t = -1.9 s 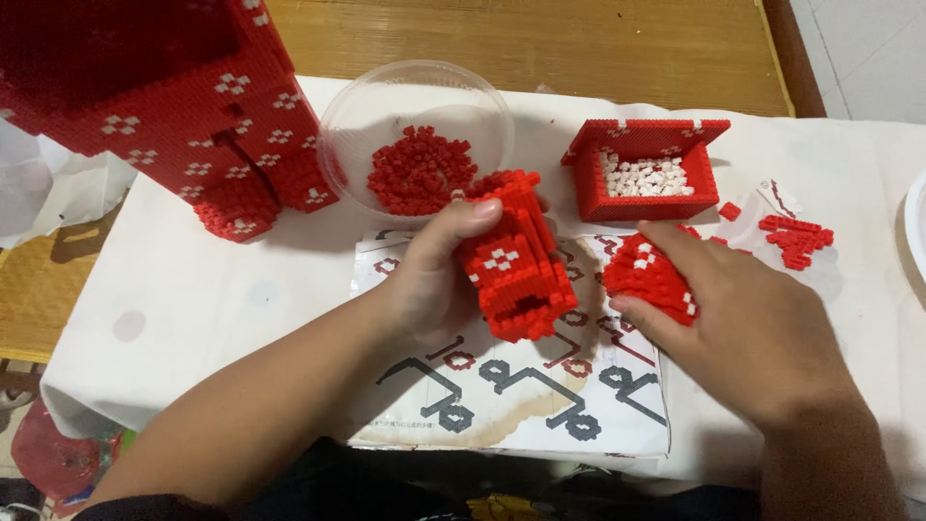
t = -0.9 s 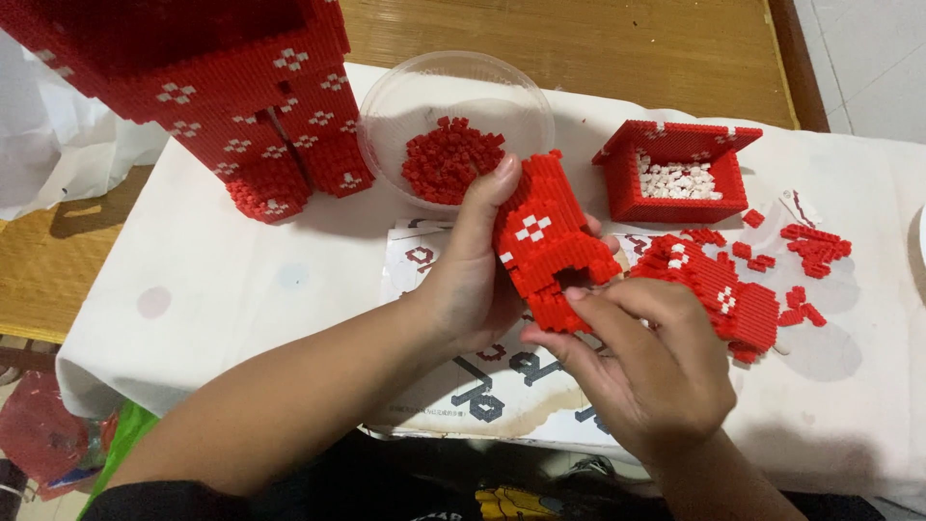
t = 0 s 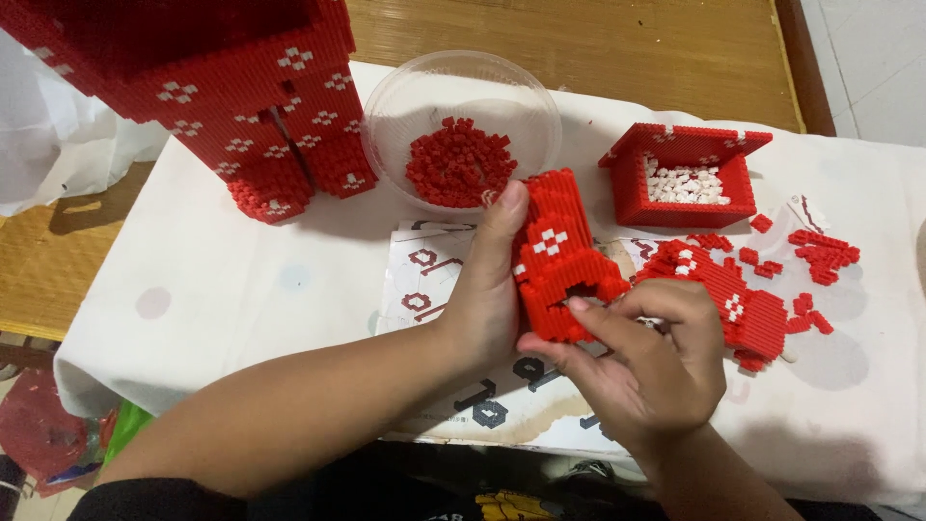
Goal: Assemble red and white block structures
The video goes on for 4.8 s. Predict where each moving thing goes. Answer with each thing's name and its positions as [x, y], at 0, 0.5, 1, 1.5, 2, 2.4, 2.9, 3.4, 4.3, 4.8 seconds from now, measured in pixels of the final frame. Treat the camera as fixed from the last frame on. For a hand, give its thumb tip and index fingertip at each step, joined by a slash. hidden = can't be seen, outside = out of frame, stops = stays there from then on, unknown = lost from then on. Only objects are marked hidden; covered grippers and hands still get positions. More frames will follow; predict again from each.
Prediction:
red hollow block piece with white flower: [561, 258] [581, 231] [585, 229] [587, 232] [548, 250] [546, 271] [547, 258] [519, 242] [531, 238] [534, 254]
red hollow block piece with white flower: [719, 300] [719, 300] [719, 300] [719, 300] [719, 300] [719, 300] [710, 302] [775, 243] [668, 228] [652, 249]
left hand: [516, 181]/[563, 230] [570, 201]/[542, 120] [579, 225]/[554, 162] [578, 224]/[556, 159] [498, 194]/[562, 143] [498, 170]/[584, 189] [477, 149]/[590, 181] [461, 146]/[565, 172] [459, 151]/[581, 214] [490, 162]/[573, 206]
right hand: [527, 342]/[584, 306] [601, 318]/[659, 237] [616, 302]/[675, 219] [618, 313]/[680, 224] [564, 353]/[648, 234] [519, 369]/[599, 254] [643, 356]/[707, 248] [830, 196]/[771, 173] [749, 175]/[649, 137] [707, 195]/[632, 158]

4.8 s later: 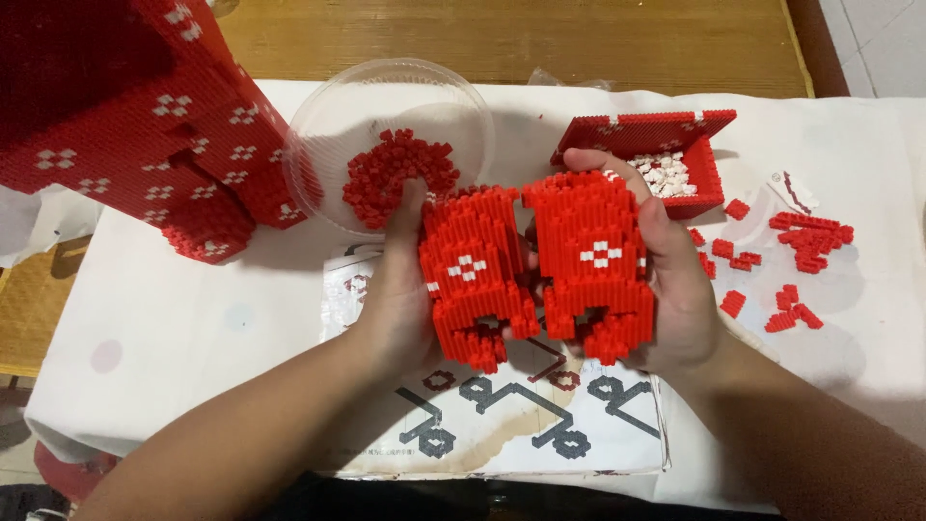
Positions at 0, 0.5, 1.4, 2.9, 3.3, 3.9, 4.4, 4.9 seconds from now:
red hollow block piece with white flower: [475, 275] [486, 286] [486, 296] [527, 242] stops
red hollow block piece with white flower: [592, 265] [589, 260] [599, 270] [596, 317] [590, 325] [605, 316] [615, 299] [590, 320]
left hand: [409, 182]/[517, 217] [426, 190]/[529, 230] [426, 195]/[526, 221] [542, 267]/[532, 238] [520, 270]/[528, 246] [540, 275]/[543, 226] [525, 268]/[527, 254] [523, 289]/[492, 328]
right hand: [646, 200]/[569, 160] [652, 199]/[573, 161] [673, 214]/[565, 165] [649, 223]/[560, 218] [641, 230]/[553, 228] [656, 220]/[569, 214] [684, 290]/[602, 188] [616, 363]/[609, 239]

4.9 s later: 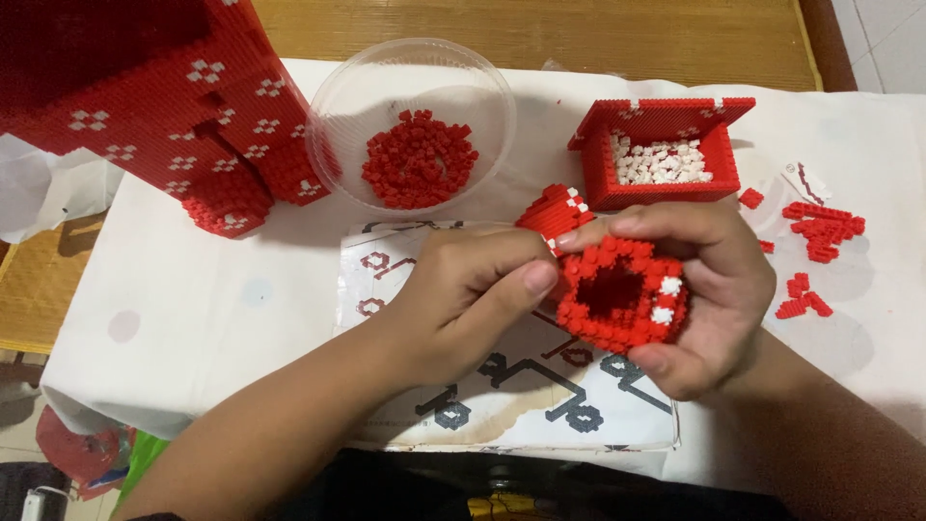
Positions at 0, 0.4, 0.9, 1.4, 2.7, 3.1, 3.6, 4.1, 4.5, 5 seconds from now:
red hollow block piece with white flower: [550, 224] [550, 224] [550, 224] [546, 246] [535, 242] stops
red hollow block piece with white flower: [621, 295] [614, 295] [668, 254] [742, 197] [642, 252] stops
left hand: [547, 268]/[511, 309] [559, 262]/[510, 311] [542, 289]/[554, 260] [553, 287]/[560, 188] [558, 293]/[550, 216] [527, 286]/[557, 214] [532, 296]/[556, 218] [524, 296]/[560, 223] [527, 301]/[560, 223] [559, 296]/[559, 220]
right hand: [634, 346]/[629, 224] [627, 358]/[622, 224] [625, 326]/[683, 178] [846, 167]/[767, 97] [675, 252]/[628, 190] [705, 228]/[618, 198] [692, 230]/[629, 205] [694, 232]/[630, 200] [692, 228]/[624, 202] [686, 229]/[671, 199]

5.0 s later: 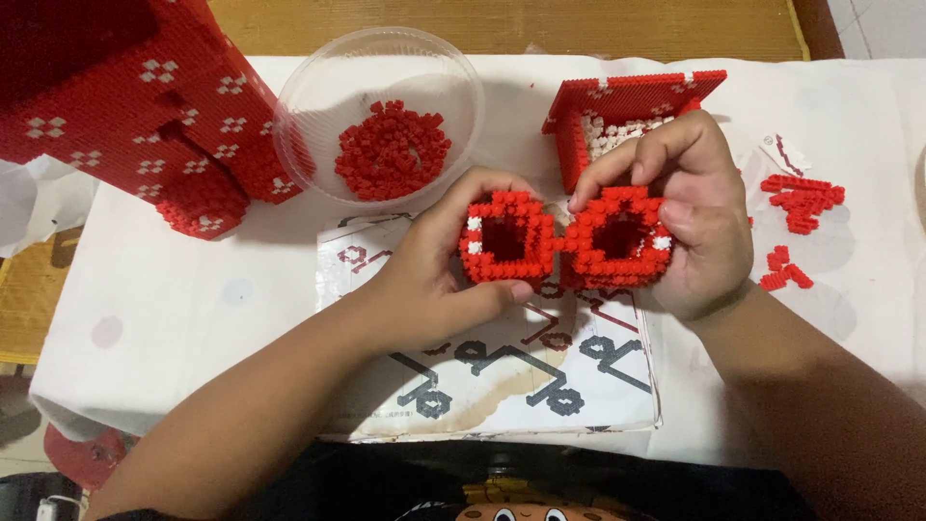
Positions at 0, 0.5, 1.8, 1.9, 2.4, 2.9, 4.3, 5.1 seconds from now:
red hollow block piece with white flower: [508, 239] [509, 243] [504, 242] [503, 240] [503, 250] [508, 235] [537, 257] [548, 282]
red hollow block piece with white flower: [616, 240] [616, 241] [613, 241] [613, 241] [613, 249] outside [910, 253] [910, 253]
tiny red brick: hidden hidden hidden hidden hidden [672, 274] hidden [582, 328]
left hand: [535, 286]/[532, 208] [542, 295]/[537, 209] [539, 288]/[531, 209] [537, 273]/[531, 208] [542, 309]/[511, 167] [548, 294]/[541, 181] [572, 328]/[559, 212] [570, 355]/[587, 211]
right hand: [662, 211]/[647, 180] [662, 208]/[647, 182] [655, 211]/[642, 184] [656, 210]/[642, 184] [646, 222]/[623, 192] outside/[923, 133] [671, 283]/[665, 274] [580, 332]/[574, 306]

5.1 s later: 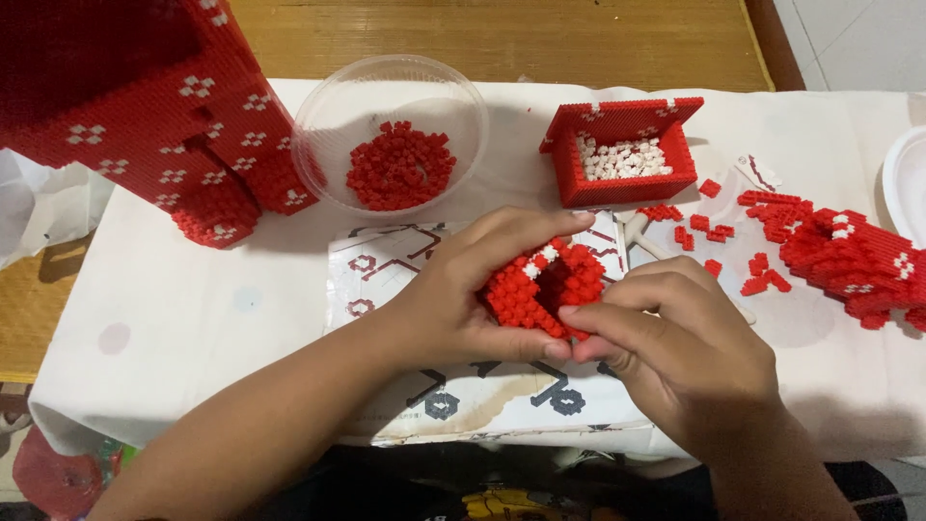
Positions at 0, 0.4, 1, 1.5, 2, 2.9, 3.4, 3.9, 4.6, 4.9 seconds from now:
red hollow block piece with white flower: [544, 289] [541, 296] [535, 289] [539, 299] [545, 282] [542, 269] stops
tiny red brick: [576, 333] [564, 340] [556, 332] [558, 344] [563, 318] [557, 309] [548, 316] [546, 316] hidden hidden
left hand: [565, 357]/[578, 225] [558, 359]/[581, 244] [553, 345]/[572, 246] [532, 377]/[551, 239] [558, 343]/[568, 228] [544, 318]/[555, 213] [532, 321]/[548, 217] [561, 325]/[553, 218] [565, 318]/[549, 226] [571, 326]/[546, 223]
right hand: [574, 336]/[568, 312] [564, 350]/[553, 317] [565, 346]/[550, 309] [559, 353]/[558, 318] [558, 332]/[567, 296] [558, 319]/[564, 285] [553, 328]/[555, 296] [548, 324]/[551, 296] [546, 327]/[546, 301] [547, 315]/[551, 288]

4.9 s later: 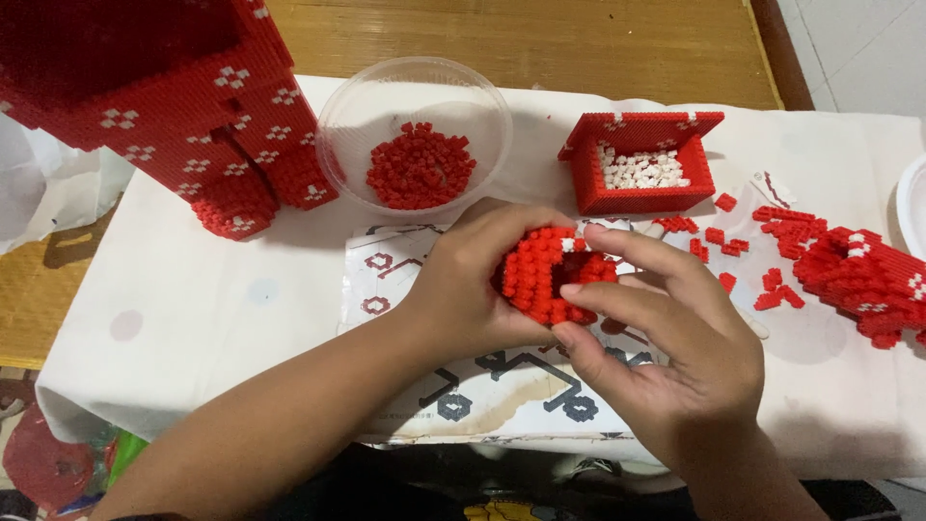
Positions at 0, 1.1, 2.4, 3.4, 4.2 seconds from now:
red hollow block piece with white flower: [557, 275] [551, 276] [541, 288] [538, 278] [548, 260]
red hollow block piece with white flower: [867, 284] [867, 284] [867, 284] [867, 284] [808, 235]
left hand: [587, 330]/[567, 228] [575, 324]/[566, 230] [567, 325]/[547, 249] [553, 328]/[548, 250] [589, 328]/[565, 233]
right hand: [565, 318]/[571, 292] [560, 321]/[562, 320] [545, 319]/[541, 325] [789, 250]/[843, 173] [731, 286]/[849, 201]

